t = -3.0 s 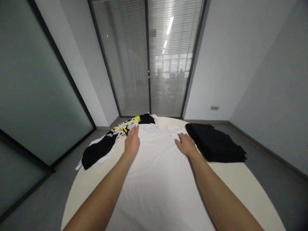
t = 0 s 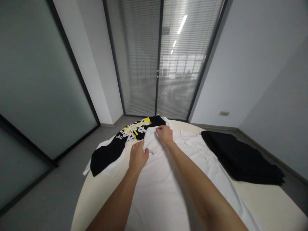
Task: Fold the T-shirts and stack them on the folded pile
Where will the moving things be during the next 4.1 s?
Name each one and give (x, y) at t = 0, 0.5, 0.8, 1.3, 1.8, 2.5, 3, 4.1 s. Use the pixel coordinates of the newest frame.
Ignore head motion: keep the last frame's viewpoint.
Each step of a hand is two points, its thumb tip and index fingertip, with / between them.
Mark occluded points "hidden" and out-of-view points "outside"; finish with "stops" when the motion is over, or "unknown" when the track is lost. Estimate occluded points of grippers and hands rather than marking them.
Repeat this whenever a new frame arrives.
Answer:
plain white T-shirt: (166, 175) (165, 176) (165, 176) (165, 177) (167, 180) stops
left hand: (145, 148)/(144, 142) (143, 148)/(143, 145) (141, 148)/(143, 142) (141, 146)/(144, 143) (142, 148)/(144, 143) (144, 147)/(144, 144) (143, 147)/(144, 143) (155, 150)/(154, 146)
right hand: (157, 129)/(158, 130) (153, 124)/(152, 125) (153, 131)/(153, 126) (150, 138)/(152, 136) (164, 140)/(164, 141) (153, 155)/(153, 150) (154, 154)/(151, 153) (159, 141)/(158, 138)

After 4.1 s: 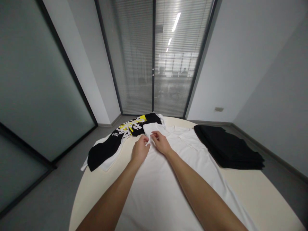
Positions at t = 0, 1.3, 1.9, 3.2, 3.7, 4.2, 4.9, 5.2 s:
plain white T-shirt: (162, 172) (160, 173) (163, 173) (166, 171) (168, 173) (174, 179) (178, 192) (177, 194)
left hand: (148, 144)/(148, 141) (145, 162)/(145, 160) (146, 160)/(153, 154) (161, 154)/(163, 153) (162, 165)/(161, 161) (164, 172)/(162, 160) (151, 191)/(150, 183) (153, 186)/(149, 178)
right hand: (152, 136)/(151, 133) (145, 136)/(149, 133) (155, 132)/(155, 131) (162, 128)/(160, 126) (164, 133)/(163, 128) (161, 145)/(163, 138) (164, 168)/(158, 163) (162, 171)/(157, 167)

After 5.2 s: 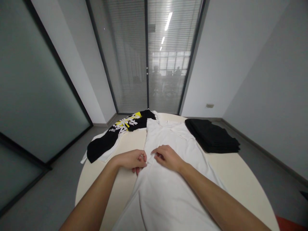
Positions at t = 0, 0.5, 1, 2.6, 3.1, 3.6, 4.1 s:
plain white T-shirt: (168, 173) (168, 176) (169, 179) (176, 170) (177, 161) (184, 166) (185, 165)
left hand: (148, 168)/(145, 163) (150, 175)/(144, 166) (147, 173)/(150, 165) (148, 152)/(147, 151) (146, 148)/(144, 150) (146, 146)/(145, 149) (148, 148)/(146, 150)
right hand: (156, 157)/(152, 154) (155, 159)/(152, 159) (157, 171)/(157, 168) outside (158, 177)/(156, 172) (163, 174)/(155, 170) (163, 175)/(159, 172)

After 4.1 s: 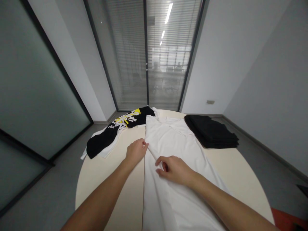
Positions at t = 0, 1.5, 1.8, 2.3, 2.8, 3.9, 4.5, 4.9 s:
plain white T-shirt: (183, 160) (169, 161) stops
left hand: (147, 144)/(145, 146) (147, 146)/(142, 139) (148, 147)/(148, 136) (161, 164)/(165, 153) (165, 162)/(168, 163) (150, 148)/(151, 138) (152, 151)/(152, 139) (154, 153)/(153, 141)
right hand: (161, 170)/(157, 167) (159, 131)/(160, 133) (158, 133)/(158, 132) (159, 133)/(156, 131) (160, 134)/(156, 133) (153, 139)/(149, 133) (163, 132)/(161, 129) (184, 132)/(186, 130)

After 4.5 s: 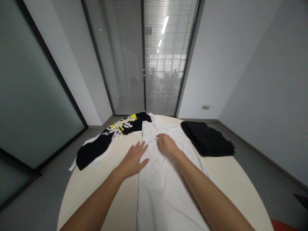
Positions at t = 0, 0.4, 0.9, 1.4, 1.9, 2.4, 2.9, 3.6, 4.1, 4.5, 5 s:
left hand: (148, 160)/(148, 147) (149, 162)/(149, 149) (149, 163)/(149, 150) (149, 163)/(148, 150) (149, 163)/(149, 150) (149, 163)/(149, 150) (163, 172)/(169, 165) (192, 195)/(197, 194) (194, 208)/(202, 204) outside/(203, 222) outside
right hand: (160, 139)/(157, 136) (181, 139)/(182, 137) (179, 137)/(184, 134) (180, 136)/(180, 133) (180, 137)/(179, 130) (166, 143)/(163, 136) (173, 150)/(172, 150) (182, 155)/(177, 153) (181, 157)/(177, 154) (180, 157)/(176, 154) (178, 155)/(174, 153)

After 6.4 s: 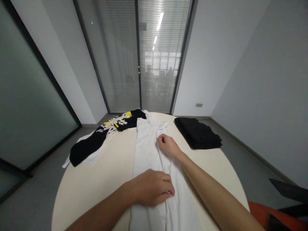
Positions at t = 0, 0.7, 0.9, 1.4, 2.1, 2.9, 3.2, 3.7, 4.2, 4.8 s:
left hand: (168, 196)/(173, 197) (166, 214)/(172, 209) outside/(173, 223) outside (160, 174)/(159, 157) (161, 175)/(164, 159) (162, 173)/(164, 158) (160, 166)/(160, 154) (159, 162)/(160, 151) (159, 162)/(160, 153)
right hand: (159, 139)/(159, 141) (161, 146)/(156, 145) (160, 148)/(156, 147) (162, 148)/(158, 149) (160, 149)/(155, 145) (169, 145)/(166, 143) (176, 135)/(175, 130) (169, 124)/(169, 124) (161, 123)/(161, 124) (162, 124)/(159, 122)

